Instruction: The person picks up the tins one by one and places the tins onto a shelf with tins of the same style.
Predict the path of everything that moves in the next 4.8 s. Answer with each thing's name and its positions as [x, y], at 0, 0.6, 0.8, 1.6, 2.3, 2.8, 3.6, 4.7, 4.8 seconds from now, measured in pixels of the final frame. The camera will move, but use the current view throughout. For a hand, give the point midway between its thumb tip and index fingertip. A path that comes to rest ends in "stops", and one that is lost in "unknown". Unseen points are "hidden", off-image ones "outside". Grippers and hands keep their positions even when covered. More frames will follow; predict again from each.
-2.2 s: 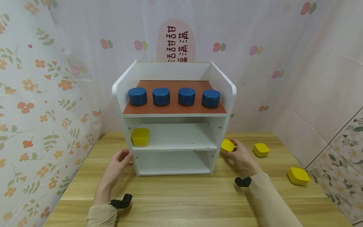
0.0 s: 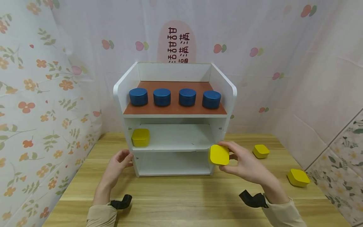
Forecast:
yellow square tin: [219, 155] [190, 146] [182, 142] [166, 135] [164, 136] stops
right hand: [220, 157] [191, 148] [183, 144] [167, 136] [164, 136] [164, 137] [162, 134] [180, 142] [185, 144]

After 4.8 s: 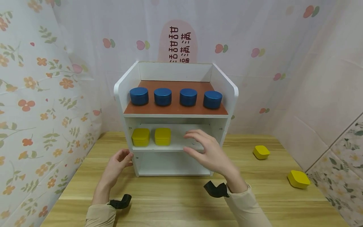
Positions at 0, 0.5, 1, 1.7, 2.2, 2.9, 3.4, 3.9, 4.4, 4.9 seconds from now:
yellow square tin: [299, 179] [299, 179] [299, 179] [299, 179] [299, 179] [297, 179] [296, 180] [295, 177] [292, 174] [278, 165]
right hand: [185, 144] [226, 147] [266, 148] [300, 161] [306, 168] [305, 174] [302, 177] unknown

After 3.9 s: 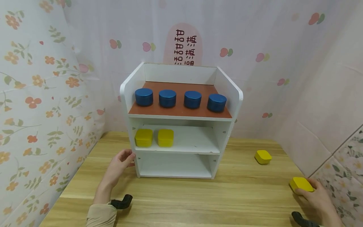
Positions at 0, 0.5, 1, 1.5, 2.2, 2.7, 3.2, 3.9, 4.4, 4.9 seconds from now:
yellow square tin: [299, 182] [298, 179] [286, 169] [271, 162] [240, 159] [211, 153] [194, 143] [188, 137] stops

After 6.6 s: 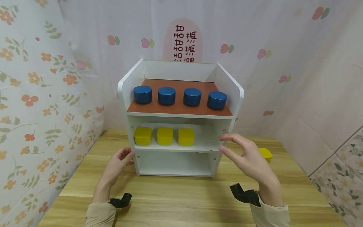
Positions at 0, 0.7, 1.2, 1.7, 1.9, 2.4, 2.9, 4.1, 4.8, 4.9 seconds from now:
yellow square tin: [265, 154] [265, 154] [265, 154] [265, 154] [264, 155] [264, 154] [264, 154] [259, 149] stops
right hand: [222, 144] [262, 144] [270, 145] [266, 148] [266, 148] [266, 151] [267, 152] [259, 149] stops

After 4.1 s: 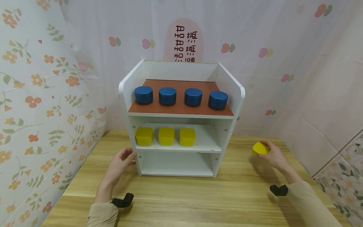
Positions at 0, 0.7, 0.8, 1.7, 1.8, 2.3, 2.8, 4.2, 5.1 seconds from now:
yellow square tin: [260, 149] [258, 150] [258, 150] [251, 154] [250, 154] [239, 153] [225, 154] [206, 141] [207, 138]
right hand: [261, 149] [260, 149] [259, 149] [252, 155] [250, 155] [240, 155] [225, 156] [209, 142] [209, 141]

